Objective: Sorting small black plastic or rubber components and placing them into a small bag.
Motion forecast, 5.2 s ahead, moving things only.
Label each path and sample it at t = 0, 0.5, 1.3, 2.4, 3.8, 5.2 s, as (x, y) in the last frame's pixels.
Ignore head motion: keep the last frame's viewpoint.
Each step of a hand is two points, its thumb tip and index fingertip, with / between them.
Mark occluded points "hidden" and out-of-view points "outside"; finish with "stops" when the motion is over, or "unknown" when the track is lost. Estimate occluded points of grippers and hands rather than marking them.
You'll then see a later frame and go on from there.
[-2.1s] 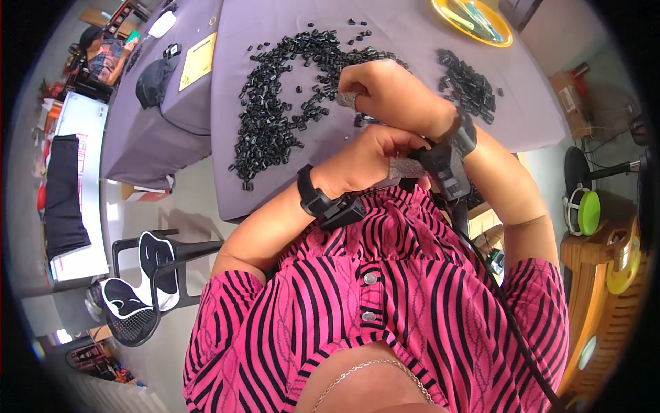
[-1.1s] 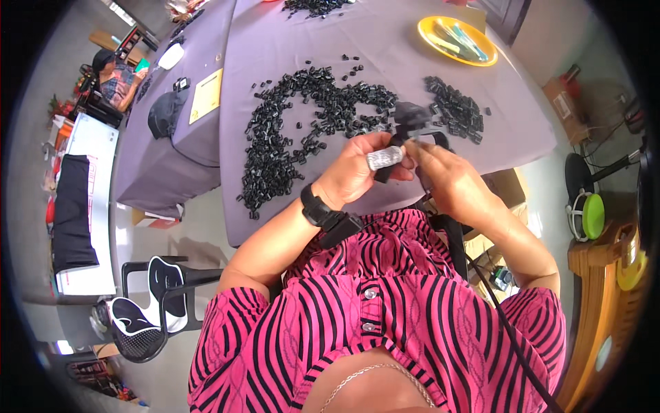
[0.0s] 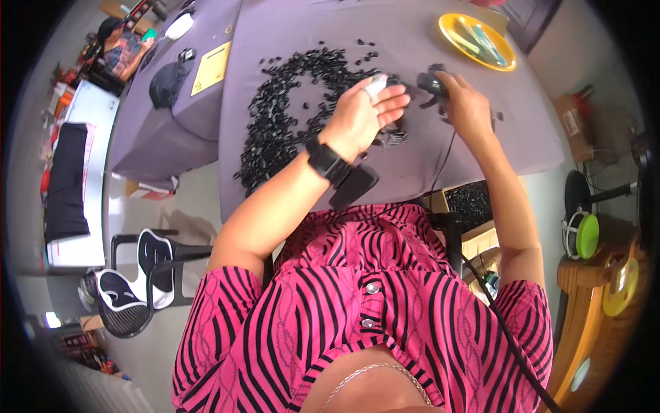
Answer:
black wrist camera with strap and cable: (433, 84) (431, 97) (413, 94) stops
black wrist camera with strap and cable: (344, 178) (349, 160) (348, 165) (353, 228) (344, 119) (328, 125)
left hand: (379, 80)/(389, 76) (384, 59)/(398, 54) (389, 54)/(403, 49) (426, 242)/(428, 237) (366, 50)/(370, 48) (306, 180)/(315, 156)
right hand: (452, 98)/(442, 75) (448, 120)/(441, 89) (391, 140)/(379, 128) (355, 165)/(355, 165) (344, 143)/(347, 101) (341, 128)/(340, 106)

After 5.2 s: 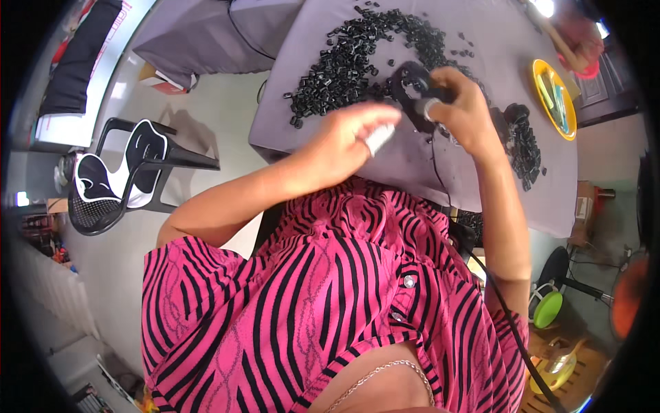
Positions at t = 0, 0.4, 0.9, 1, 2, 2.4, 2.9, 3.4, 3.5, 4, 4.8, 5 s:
black wrist camera with strap and cable: (417, 95) (406, 79) (411, 79) (413, 79) (475, 127) (476, 135) (469, 137) (463, 128) (462, 126) (462, 146) (456, 158) (448, 150)
left hand: (377, 137)/(397, 118) (279, 57)/outside (274, 87)/(312, 14) (278, 83)/(316, 12) (463, 132)/(486, 96) (463, 138)/(488, 119) (458, 140)/(472, 122) (447, 127)/(466, 110) (446, 124)/(462, 108) (478, 144)/(484, 148) (458, 164)/(467, 155) (449, 171)/(461, 164)
right hand: (429, 105)/(436, 85) (412, 77)/(417, 68) (429, 72)/(428, 68) (431, 71)/(427, 66) (507, 96)/(499, 86) (537, 125)/(519, 101) (553, 114)/(535, 86) (559, 68)/(532, 28) (560, 55)/(531, 13) (553, 51)/(521, 22) (498, 185)/(485, 166) (497, 183)/(486, 164)

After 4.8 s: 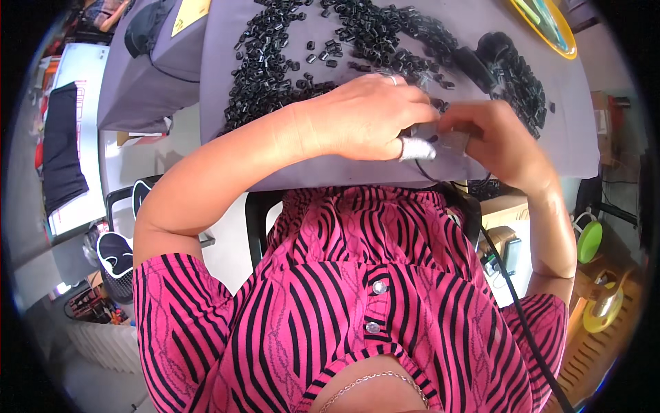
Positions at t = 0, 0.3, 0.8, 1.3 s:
black wrist camera with strap and cable: (410, 130) (396, 125) (364, 117) (329, 109)
left hand: (414, 137)/(424, 122) (407, 148)/(421, 134) (375, 134)/(391, 123) (322, 74)/(336, 57)
right hand: (474, 145)/(451, 128) (471, 144)/(449, 126) (509, 123)/(491, 94) (492, 103)/(479, 73)

